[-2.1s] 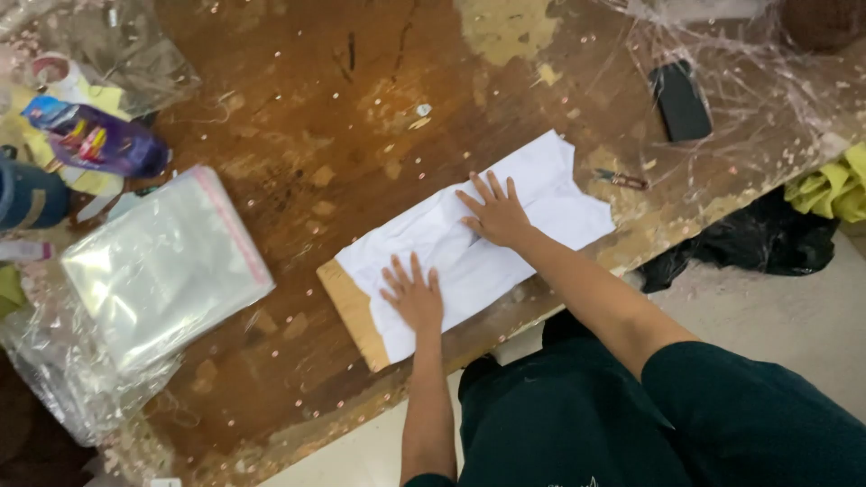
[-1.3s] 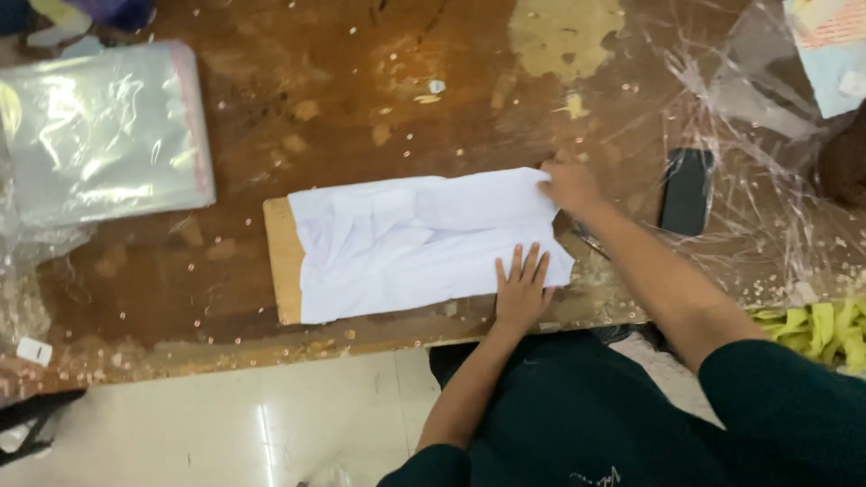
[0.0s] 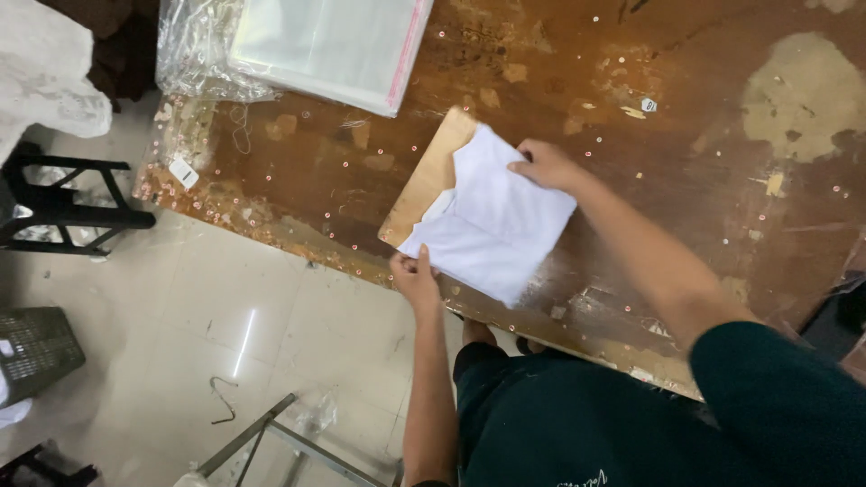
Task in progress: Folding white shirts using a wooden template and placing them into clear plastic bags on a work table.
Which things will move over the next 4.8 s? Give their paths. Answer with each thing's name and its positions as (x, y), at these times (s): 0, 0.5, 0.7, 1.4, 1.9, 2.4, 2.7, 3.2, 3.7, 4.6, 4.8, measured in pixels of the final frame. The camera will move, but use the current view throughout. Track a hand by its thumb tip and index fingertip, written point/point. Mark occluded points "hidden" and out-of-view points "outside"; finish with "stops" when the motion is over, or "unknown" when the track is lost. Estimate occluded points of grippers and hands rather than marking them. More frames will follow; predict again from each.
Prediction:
white shirt: (494, 216) (504, 219) (504, 220) (512, 201) (512, 199) (525, 208) (526, 211) (511, 227) (512, 210) (510, 211) (518, 225)
square wooden folding board: (430, 176) (569, 270) (562, 278) (566, 259) (581, 304) (687, 232) (690, 161) stops
clear plastic bag: hidden hidden hidden hidden hidden hidden hidden hidden hidden outside (450, 107)
left hand: (423, 248)/(411, 253) (478, 310)/(481, 295) (479, 298)/(456, 284) (460, 229)/(452, 211) (513, 174)/(504, 147) (537, 231)/(541, 213) (541, 276)/(542, 249) (495, 268)/(464, 260) (507, 255)/(514, 247) (385, 70)/(385, 66) (445, 177)/(440, 177)
right hand: (511, 166)/(514, 156) (583, 218)/(570, 204) (576, 223)/(578, 211) (572, 285)/(568, 290) (621, 350)/(615, 350) (712, 302)/(709, 312) (712, 225)/(731, 234) (559, 230)/(564, 221) (501, 215)/(519, 222) (509, 218)/(519, 227) (521, 229)/(529, 237)

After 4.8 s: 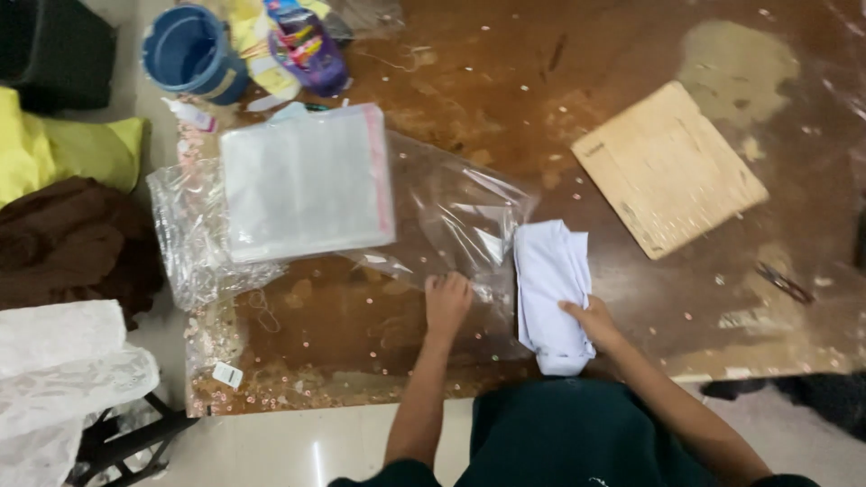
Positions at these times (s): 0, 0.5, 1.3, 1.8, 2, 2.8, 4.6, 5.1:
white shirt: (553, 295) (696, 330) (655, 338) (567, 249) (597, 262) (568, 268) (552, 247) (552, 247)
clear plastic bag: (447, 223) (510, 278) (568, 282) (633, 299) (618, 290) (582, 285) (562, 264) (567, 269)
left hand: (469, 283)/(464, 286) (583, 341)/(570, 322) (617, 344)/(640, 335) (716, 413)/(743, 393) (661, 382)/(652, 341) (624, 299)/(603, 279) (524, 352)/(536, 357) (518, 369)/(518, 342)
right hand: (559, 300)/(567, 301) (703, 351)/(711, 341) (677, 362)/(659, 344) (593, 288)/(592, 268) (606, 331)/(610, 288) (620, 329)/(613, 315) (738, 315)/(726, 320) (709, 317)/(716, 285)

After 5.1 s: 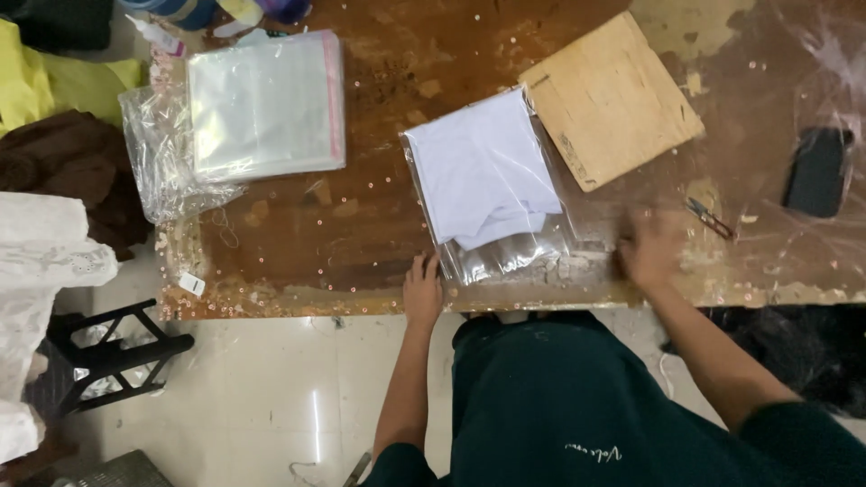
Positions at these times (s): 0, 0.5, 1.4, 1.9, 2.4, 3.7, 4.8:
white shirt: (483, 169) (483, 187) (460, 201) (475, 238) hidden outside outside
clear plastic bag: (487, 187) (484, 190) (460, 203) (470, 240) hidden outside outside
left hand: (437, 279)/(437, 254) (443, 269)/(440, 268) (536, 239)/(535, 223) (516, 305)/(515, 278) (443, 295)/(448, 284) outside outside
right hand: (623, 239)/(632, 208) (570, 231)/(572, 233) (494, 297)/(495, 293) (496, 205)/(514, 189) unknown

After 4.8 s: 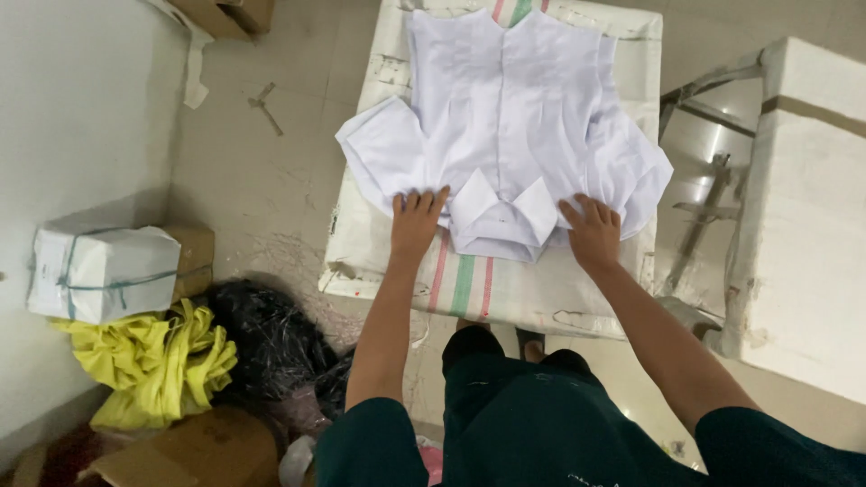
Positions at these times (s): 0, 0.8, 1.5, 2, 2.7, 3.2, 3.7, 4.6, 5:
white shirt: (503, 135) (519, 252) (576, 333) outside outside outside outside outside outside
left hand: (430, 209)/(445, 190) (426, 351)/(444, 322) (438, 353)/(440, 347) outside outside outside outside outside outside
right hand: (573, 227)/(564, 207) (592, 340)/(578, 326) (626, 372)/(616, 369) outside outside outside outside outside outside

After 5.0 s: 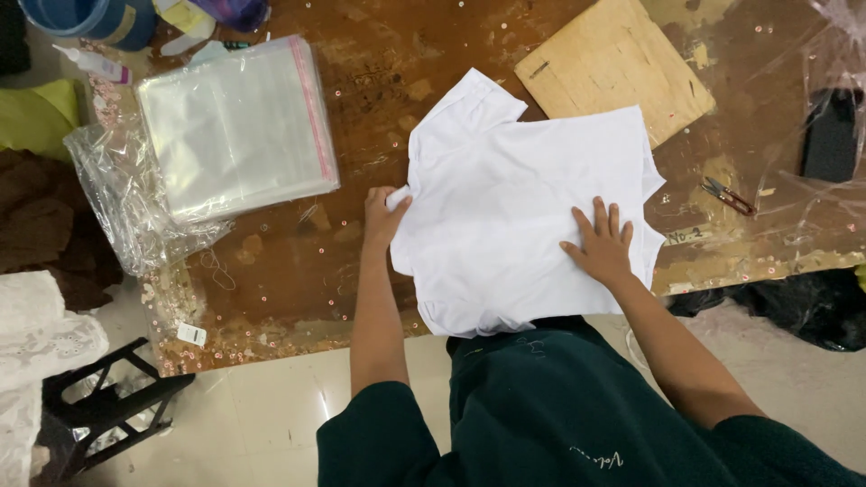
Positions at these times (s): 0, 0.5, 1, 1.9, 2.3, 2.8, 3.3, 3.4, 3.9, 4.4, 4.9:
square wooden folding board: (616, 68) (616, 68) (616, 68) (616, 68) (613, 78) (624, 83) (626, 33) (547, 114) (446, 237) stops
white shirt: (521, 216) (520, 225) (507, 229) (514, 224) (514, 224) (514, 224) (514, 224) (514, 224) (514, 224) (514, 224) (528, 217)
left hand: (411, 198)/(398, 192) (413, 213)/(403, 210) (424, 221)/(407, 196) (450, 251)/(435, 228) (449, 281)/(434, 262) (454, 290)/(438, 272) (442, 285)/(431, 265) (421, 291)/(415, 273) (382, 289)/(368, 275) (385, 282)/(373, 269) (374, 309)/(371, 309)
right hand: (561, 243)/(575, 212) (562, 247)/(575, 216) (553, 265)/(563, 237) (566, 241)/(577, 212) (677, 123)/(696, 100) (676, 122)/(723, 78) (695, 70)/(703, 51) (629, 105)/(634, 88) (461, 194)/(459, 175) (554, 321)/(562, 293) (621, 303)/(634, 327)

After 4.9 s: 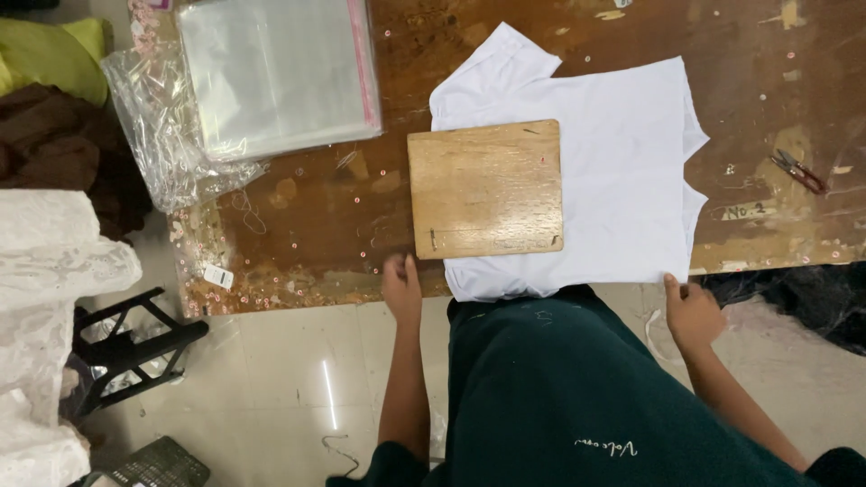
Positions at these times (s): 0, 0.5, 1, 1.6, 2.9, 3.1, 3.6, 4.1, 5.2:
white shirt: (575, 179) (573, 175) (571, 181) (575, 184) (569, 176) (575, 178) (592, 158) (586, 159) (574, 143)
left hand: (409, 260)/(404, 261) (490, 301)/(476, 292) (492, 259)/(484, 249) (506, 240)/(499, 212) (481, 298)/(483, 307) (489, 276)/(490, 285) (483, 231)/(491, 228) (504, 256)/(503, 233) (483, 51)/(459, 28)
right hand: (668, 274)/(678, 300) (659, 265)/(639, 294) (658, 264)/(640, 286) (663, 266)/(640, 285) (659, 264)/(641, 287) (667, 260)/(651, 273) (644, 252)/(642, 240) (637, 247)/(643, 222) (633, 58)/(639, 33)

